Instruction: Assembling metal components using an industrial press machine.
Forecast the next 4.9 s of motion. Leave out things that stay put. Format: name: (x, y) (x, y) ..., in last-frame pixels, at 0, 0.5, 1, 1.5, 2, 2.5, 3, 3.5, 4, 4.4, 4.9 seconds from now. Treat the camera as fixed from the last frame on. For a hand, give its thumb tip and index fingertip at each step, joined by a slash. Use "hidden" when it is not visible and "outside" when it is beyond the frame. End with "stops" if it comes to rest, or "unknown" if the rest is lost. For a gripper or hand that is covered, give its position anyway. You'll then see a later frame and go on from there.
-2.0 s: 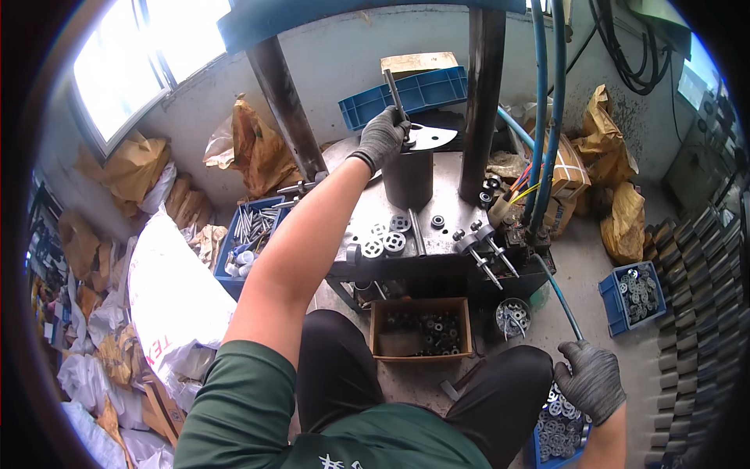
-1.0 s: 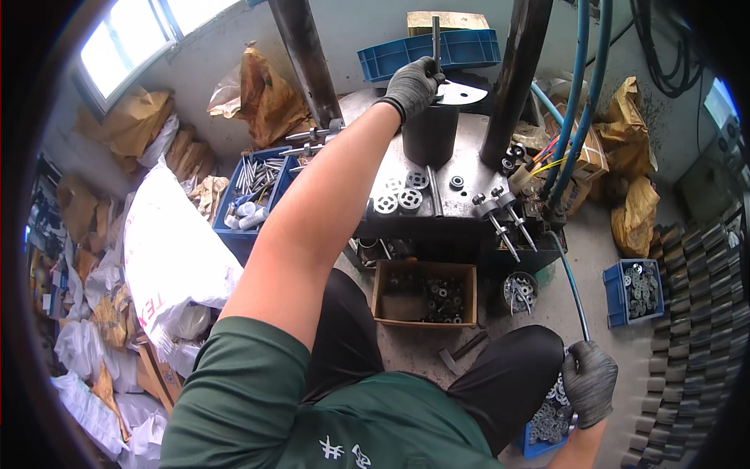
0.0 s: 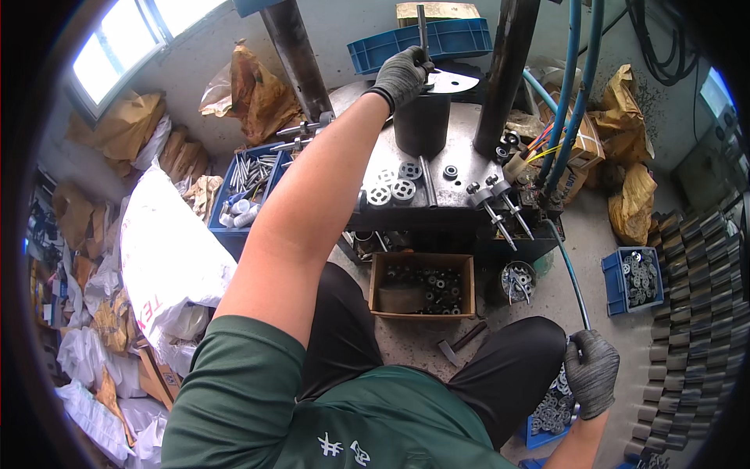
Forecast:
blue press lever with chrome knob: (573, 276) (573, 275) (573, 275) (573, 275) (580, 270) (596, 234) (597, 233) (582, 258) (581, 269) (583, 269) (605, 189)
right hand: (573, 346)/(574, 340) (574, 346)/(575, 340) (574, 346)/(575, 339) (575, 346)/(576, 340) (590, 341)/(585, 331) (642, 222)/(643, 208) (633, 232)/(631, 211) (597, 322)/(594, 306) (591, 333)/(587, 318) (590, 334)/(585, 317) (641, 112)/(639, 99)

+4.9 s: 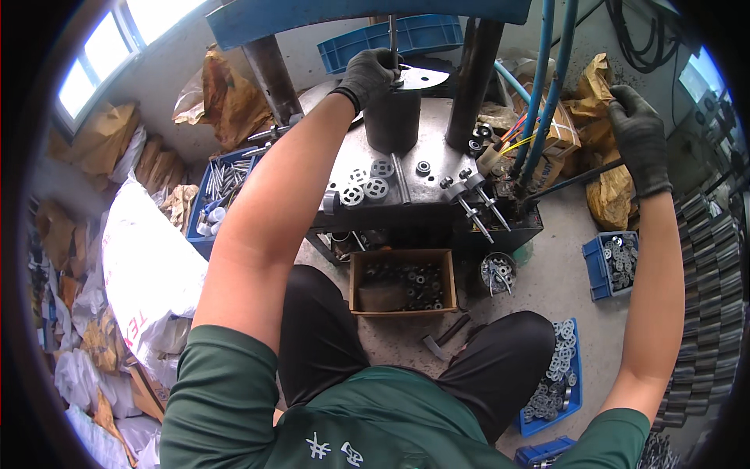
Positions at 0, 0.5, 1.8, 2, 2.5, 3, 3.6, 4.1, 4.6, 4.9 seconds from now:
blue press lever with chrome knob: (580, 177) (562, 238) stops
steel rod: (394, 43) (368, 130) (417, 183) stops
small metal ring: hidden hidden (464, 285) (460, 284) (460, 285) (458, 285) (455, 280) (457, 280) (452, 279) (450, 272)
left hand: (396, 71)/(399, 64) (399, 158)/(400, 143) (461, 284)/(461, 275) (458, 290)/(457, 279) (455, 291)/(457, 278) (452, 286)/(459, 275) (452, 279)/(455, 269) (456, 287)/(463, 269) (453, 283)/(466, 260) (449, 276)/(460, 255)
right hand: (615, 99)/(614, 87) (645, 213)/(641, 192) (466, 294)/(471, 273) (463, 297)/(470, 274) (474, 299)/(467, 266) (480, 299)/(472, 263) (475, 301)/(468, 263) (466, 283)/(464, 264) (471, 287)/(454, 261) (490, 277)/(485, 253)

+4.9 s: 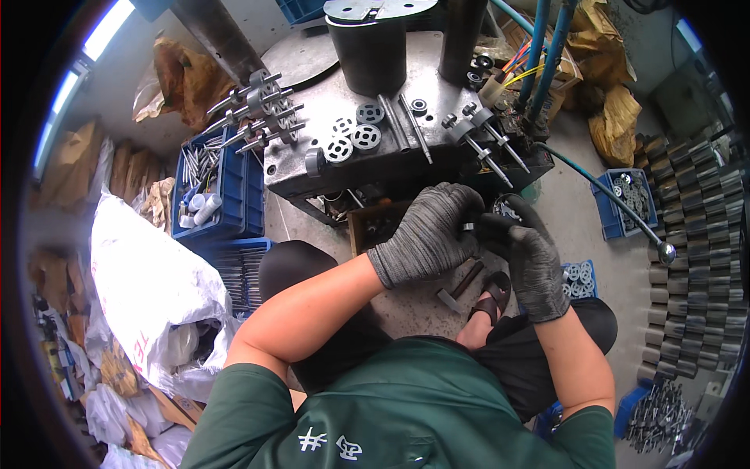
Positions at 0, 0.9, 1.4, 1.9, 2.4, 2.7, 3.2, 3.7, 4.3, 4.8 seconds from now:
slotted metal plate: (379, 7) (379, 7) (379, 7) (379, 7) (379, 7) (379, 7) (367, 11) outside (511, 99) (541, 103)
steel shaft with two discs: hidden hidden hidden hidden hidden hidden hidden (354, 18) (350, 6) outside
small metal ring: (469, 226) (466, 226) (473, 243) hidden hidden hidden hidden hidden hidden hidden
left hand: (468, 231)/(480, 206) (464, 233)/(475, 214) (474, 247)/(485, 228) (470, 245)/(477, 212) (469, 222)/(471, 193) (465, 169)/(463, 146) (455, 150)/(451, 131) (444, 144)/(439, 130) (380, 20)/(379, 23) outside
right hand: (516, 231)/(505, 201) (505, 231)/(489, 207) (484, 240)/(466, 215) (511, 228)/(517, 229) (524, 219)/(524, 215) (502, 115)/(500, 101) (417, 31)/outside (419, 58)/(418, 5) (506, 155)/(508, 124) (529, 147)/(521, 118)

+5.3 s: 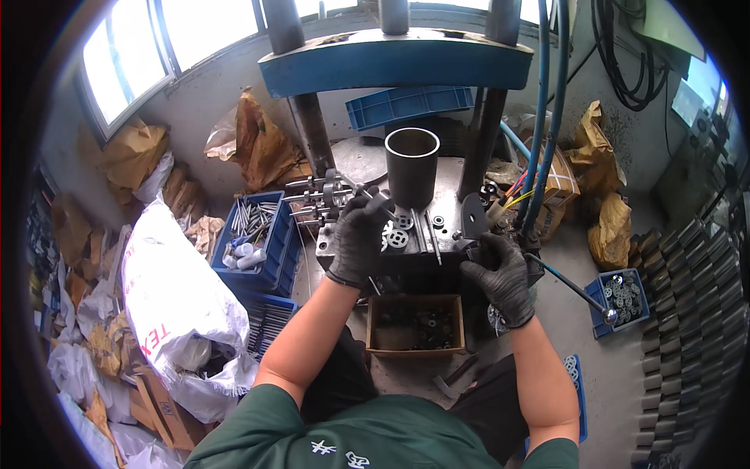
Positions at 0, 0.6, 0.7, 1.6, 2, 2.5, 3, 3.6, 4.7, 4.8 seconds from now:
slotted metal plate: (473, 223) (422, 137) (422, 140) (433, 144) stops
steel shaft with two discs: (369, 198) (395, 253) (393, 253) (395, 266) (391, 254) (346, 226) (342, 225) (354, 226) stops
black and silver bearing: (438, 222) (438, 222) (438, 222) (454, 219) (442, 145) (431, 149) stops
small steel bushing: hidden hidden hidden hidden hidden hidden hidden hidden (435, 271) (433, 252)
left hand: (363, 211)/(367, 198) (401, 255)/(415, 250) (400, 255)/(416, 249) (423, 286)/(433, 266) (425, 271)/(429, 253) (378, 242)/(385, 229) (373, 235)/(378, 224) (362, 237)/(380, 228) (379, 237)/(383, 221) (379, 237)/(382, 221)
right hand: (465, 264)/(479, 239) (431, 161)/(434, 129) (427, 164)/(430, 134) (455, 223)/(460, 218) (444, 145)/(449, 142) (440, 175)/(438, 161) (432, 336)/(422, 317) (424, 330)/(422, 314) (441, 284)/(440, 278) (438, 261)/(439, 254)

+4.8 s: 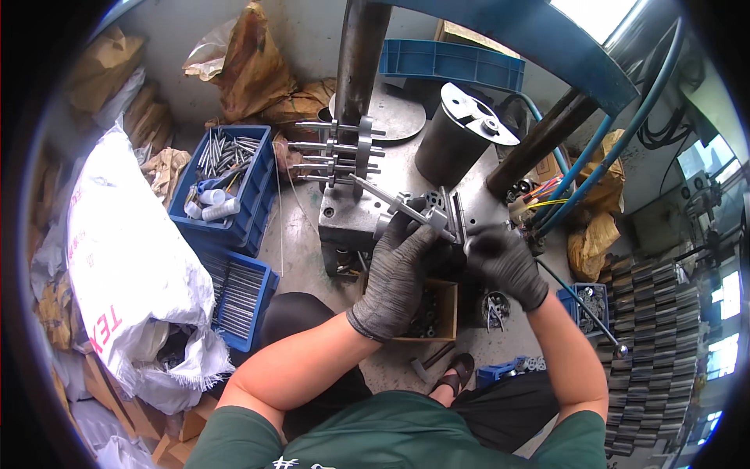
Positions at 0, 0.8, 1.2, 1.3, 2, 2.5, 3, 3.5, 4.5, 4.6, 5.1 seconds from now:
blue press lever with chrome knob: (579, 299) (579, 299) (579, 299) (579, 299) (612, 271) (604, 267) (599, 288) (590, 298) (579, 301) (577, 302) (564, 312)
steel shaft with two discs: (407, 210) (427, 209) (424, 194) (429, 192) (484, 82) (490, 80) (496, 83) (498, 83) (503, 83) (502, 85) (504, 93)
small steel bushing: (471, 247) (492, 118) (493, 119) (493, 119) (493, 119) (493, 119) (493, 119) (493, 119) (493, 119) (493, 119) hidden
left hand: (430, 227)/(426, 201) (450, 232)/(441, 202) (455, 220)/(439, 188) (453, 216)/(436, 184) (493, 98)/(487, 84) (499, 101)/(492, 80) (506, 105)/(499, 82) (507, 106)/(499, 83) (507, 108)/(497, 80) (505, 108)/(496, 81) (511, 106)/(510, 79)
right hand: (470, 256)/(470, 248) (489, 121)/(496, 119) (534, 161)/(536, 153) (567, 216)/(568, 208) (646, 234)/(653, 222) (638, 232)/(649, 212) (629, 276)/(640, 257) (605, 304)/(615, 282) (592, 344)/(597, 322) (589, 351)/(593, 330) (568, 378)/(569, 375)

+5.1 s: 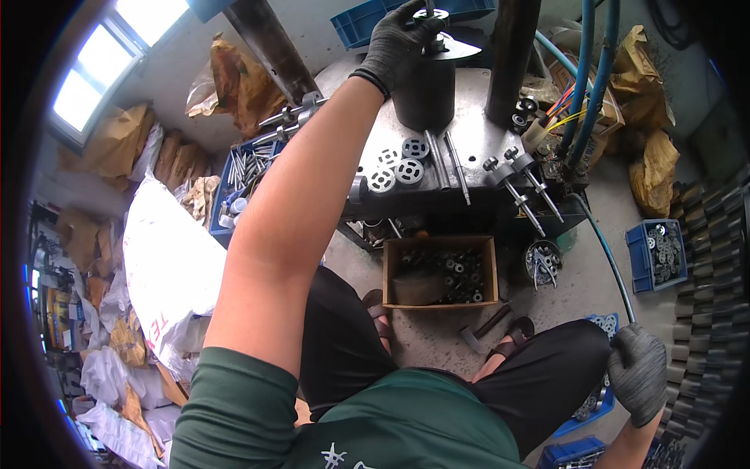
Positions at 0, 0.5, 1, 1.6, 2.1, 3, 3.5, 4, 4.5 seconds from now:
blue press lever with chrome knob: (609, 256) (618, 245) (618, 247) (617, 250) (617, 256) (614, 239) (614, 248) (616, 252) (615, 256)
left hand: (441, 21)/outside (445, 24)/(431, 5) (443, 23)/(430, 5) (441, 25)/(432, 10) (442, 24)/(436, 14) stops
right hand: (617, 351)/(619, 347) (642, 328)/(638, 309) (634, 333)/(632, 310) (633, 335)/(629, 310) (626, 344)/(624, 322) (641, 303)/(638, 281) (628, 334)/(624, 313) (628, 337)/(624, 315) (622, 342)/(619, 323)

